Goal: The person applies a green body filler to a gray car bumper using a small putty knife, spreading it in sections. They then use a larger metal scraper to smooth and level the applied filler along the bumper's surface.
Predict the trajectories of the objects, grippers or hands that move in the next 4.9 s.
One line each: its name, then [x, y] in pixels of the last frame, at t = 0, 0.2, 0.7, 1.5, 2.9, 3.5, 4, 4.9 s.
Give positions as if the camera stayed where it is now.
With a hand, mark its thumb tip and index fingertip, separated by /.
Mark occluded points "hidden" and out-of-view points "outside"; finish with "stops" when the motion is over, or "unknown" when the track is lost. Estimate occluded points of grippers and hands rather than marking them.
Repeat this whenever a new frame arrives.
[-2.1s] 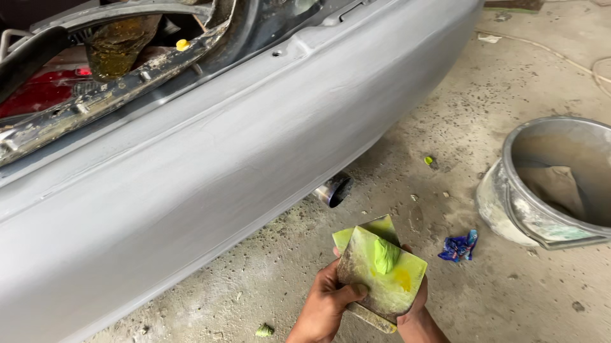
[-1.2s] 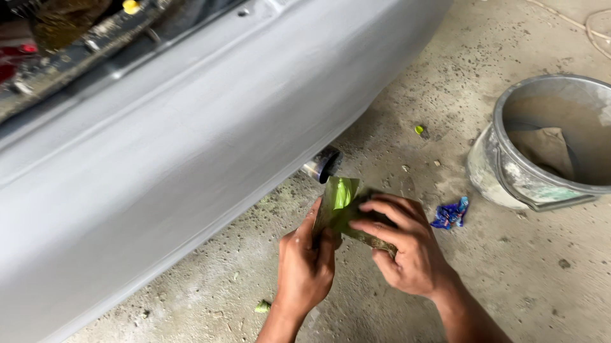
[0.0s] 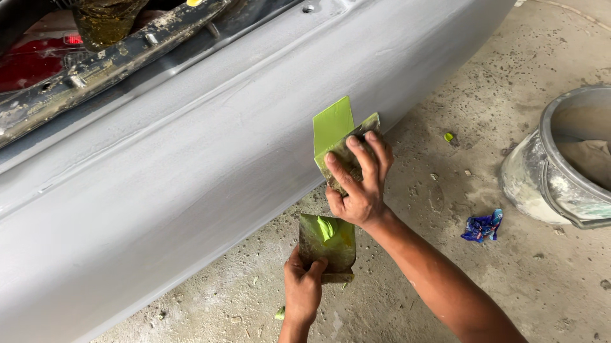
wide metal scraper with yellow stain: [327, 247] [328, 247] [330, 247] [333, 236] [323, 246] [335, 228] [333, 235] [332, 238]
small metal putty knife: [347, 154] [372, 154] [376, 115] [365, 234] [341, 163] [370, 237] [406, 89] [369, 129]
left hand: [326, 265]/[328, 251] [327, 266]/[328, 255] [327, 267]/[331, 254] [337, 266]/[339, 247] [324, 265]/[326, 252] [334, 259]/[326, 226] [335, 258]/[329, 235] [334, 258]/[332, 238]
right hand: [333, 186]/[331, 161] [349, 197]/[358, 162] [359, 160]/[357, 119] [375, 273]/[349, 244] [334, 190]/[327, 173] [381, 269]/[352, 247] [393, 132]/[384, 90] [355, 167]/[354, 138]

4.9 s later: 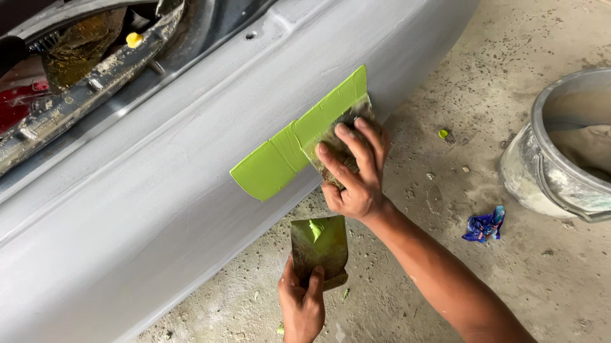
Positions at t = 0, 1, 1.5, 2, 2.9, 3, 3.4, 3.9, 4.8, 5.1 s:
wide metal scraper with yellow stain: [320, 251] [325, 250] [344, 230] [330, 245] [327, 253] [327, 251] [330, 253] [332, 256] [331, 251] [327, 251]
small metal putty knife: [340, 141] [382, 107] [381, 205] [430, 66] [398, 68] [392, 70] [389, 96] [439, 54] [370, 125] [356, 134]
left hand: [322, 272]/[320, 251] [326, 271]/[324, 252] [352, 256]/[346, 234] [331, 272]/[324, 255] [325, 279]/[307, 263] [325, 277]/[303, 262] [327, 276]/[318, 260] [329, 280]/[314, 263] [330, 274]/[323, 259] [325, 272]/[322, 260]
right hand: [331, 179]/[323, 152] [370, 142]/[365, 116] [383, 255]/[369, 219] [422, 117]/[409, 70] [392, 122]/[378, 81] [386, 123]/[372, 80] [371, 145]/[369, 104] [420, 104]/[429, 61] [363, 154]/[359, 135] [349, 161]/[340, 147]

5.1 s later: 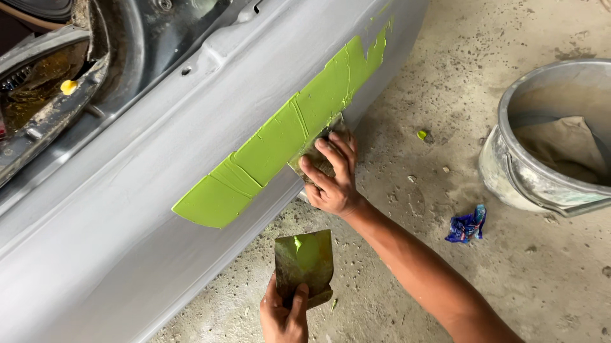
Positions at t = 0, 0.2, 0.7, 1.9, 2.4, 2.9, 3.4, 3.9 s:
wide metal scraper with yellow stain: [305, 267] [295, 264] [299, 255] hidden [317, 266] [345, 248] [335, 257] [348, 274]
small metal putty knife: [320, 151] [339, 186] [332, 254] [408, 39] [385, 75] [379, 199] [407, 227] [414, 259]
left hand: [303, 289]/[301, 276] [297, 288]/[294, 267] [299, 291]/[286, 258] unknown
right hand: [317, 177]/[303, 166] [342, 219]/[331, 198] [348, 282]/[319, 265] [400, 88]/[400, 45] [385, 109]/[374, 82] [402, 223]/[376, 212] [399, 258]/[404, 267] [451, 275]/[424, 260]

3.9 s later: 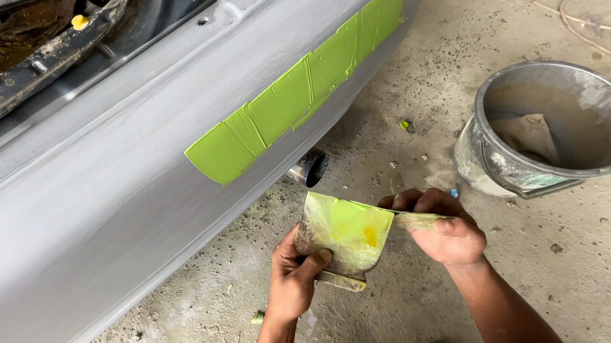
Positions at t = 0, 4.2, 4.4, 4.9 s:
wide metal scraper with yellow stain: [344, 237] [328, 268] stops
small metal putty knife: [409, 218] [347, 103] [352, 113] [334, 115]
left hand: [330, 257]/[331, 236] [323, 293]/[309, 267] stops
right hand: [440, 232]/[417, 218] [344, 134]/[334, 108] [346, 143]/[336, 118] [332, 148]/[319, 124]

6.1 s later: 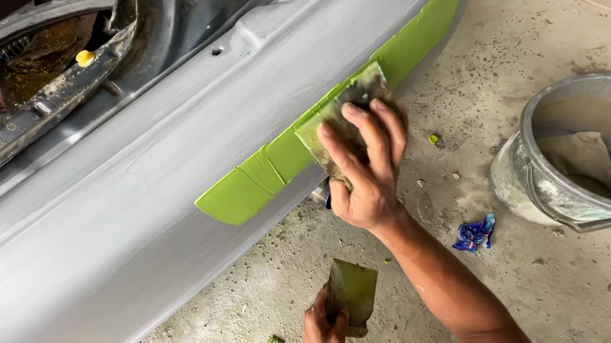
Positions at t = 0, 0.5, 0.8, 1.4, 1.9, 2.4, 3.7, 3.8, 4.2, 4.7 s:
wide metal scraper with yellow stain: [351, 294] [349, 297] [351, 296] [347, 296] [349, 304] [346, 298] [344, 316] [342, 317] [337, 318] [341, 306]
small metal putty knife: [346, 121] [353, 162] [324, 135] [334, 171] [309, 168] [323, 187] [251, 203] [256, 212] [275, 218] [297, 204]
left hand: [343, 317]/[340, 292] [341, 319]/[333, 292] [342, 318]/[339, 291] [339, 318]/[338, 291] [338, 324]/[342, 295] [337, 324]/[340, 296] [333, 334]/[341, 321] [332, 334]/[340, 313] [329, 331]/[334, 315] [331, 327]/[337, 307]
right hand: [348, 170]/[326, 134] [348, 196]/[334, 170] [323, 189]/[304, 149] [325, 205]/[319, 179] [310, 213]/[286, 173] [318, 221]/[304, 200] [261, 252]/[226, 218] [263, 260]/[228, 224] [274, 244]/[251, 231] [294, 232]/[283, 215]

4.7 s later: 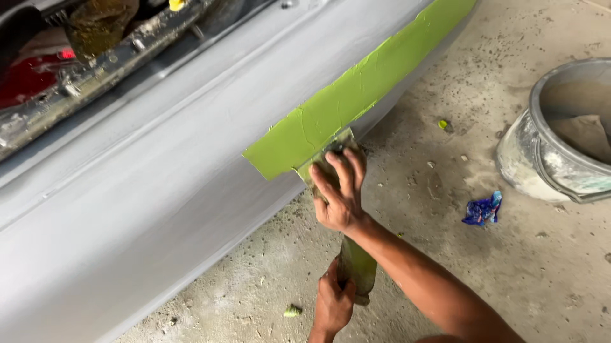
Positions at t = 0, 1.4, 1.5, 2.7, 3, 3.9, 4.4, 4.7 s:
wide metal scraper with yellow stain: [359, 267] [395, 238] [398, 235] [403, 224] [385, 215] [399, 256] [406, 235] [486, 241]
small metal putty knife: [327, 163] [415, 192] [418, 193] [460, 212] [481, 194] [501, 197] [482, 216] [588, 242]
left hand: [351, 285]/[355, 268] [382, 257]/[378, 230] [383, 256]/[379, 229] [390, 246]/[384, 213] [379, 237]/[372, 213] [388, 252]/[395, 243] [388, 240]/[388, 224] [477, 247]/[482, 237]
right hand: [321, 191]/[315, 171] [441, 213]/[419, 205] [451, 209]/[427, 197] [444, 251]/[447, 251] [491, 219]/[484, 213] [509, 210]/[503, 195] [500, 224]/[489, 212] outside/[573, 263]

